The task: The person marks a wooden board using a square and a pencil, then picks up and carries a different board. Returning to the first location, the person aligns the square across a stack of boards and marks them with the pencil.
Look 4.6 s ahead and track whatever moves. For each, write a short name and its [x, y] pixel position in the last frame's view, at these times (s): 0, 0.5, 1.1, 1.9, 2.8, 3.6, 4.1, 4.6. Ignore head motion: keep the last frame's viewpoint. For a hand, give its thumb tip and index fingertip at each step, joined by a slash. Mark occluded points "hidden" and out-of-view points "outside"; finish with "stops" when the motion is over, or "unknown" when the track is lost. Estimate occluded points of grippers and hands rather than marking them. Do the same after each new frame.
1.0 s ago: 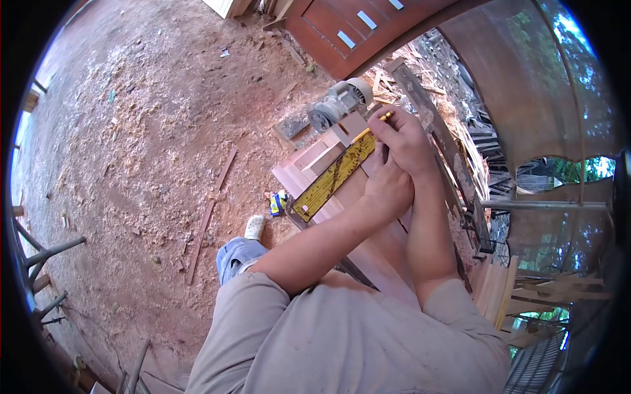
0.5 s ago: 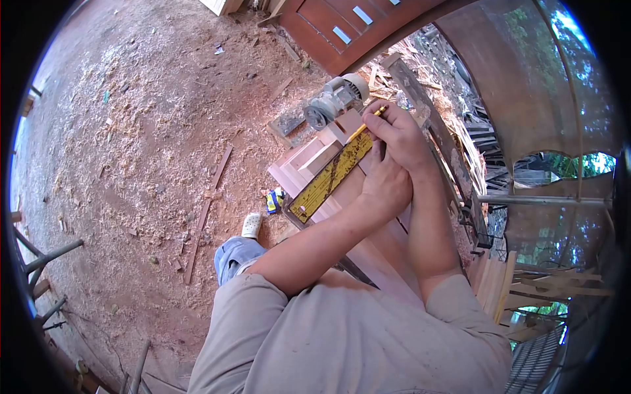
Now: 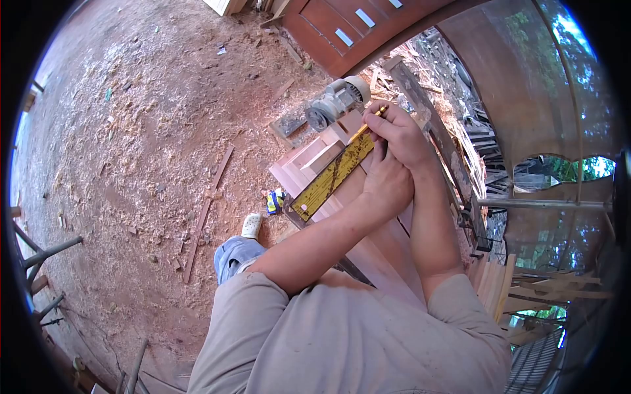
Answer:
yellow try square with black handle: [333, 174] [333, 172] [335, 169] [330, 169] [337, 162] [361, 166] [372, 169] [367, 169]
yellow pencil: [366, 126] [366, 124] [369, 117] [364, 114] [409, 97] hidden hidden hidden
left hand: [415, 173]/[421, 150] [416, 174]/[421, 151] [407, 173]/[409, 156] [413, 177]/[421, 154] [410, 174]/[408, 161] [412, 216]/[408, 207] [409, 231]/[406, 222] [410, 231]/[407, 225]
right hand: [368, 113]/[365, 116] [366, 113]/[364, 116] [365, 109]/[364, 111] [364, 109]/[365, 111] [411, 98]/[405, 98] [425, 156]/[422, 151] [439, 156]/[431, 161] [434, 157]/[425, 159]

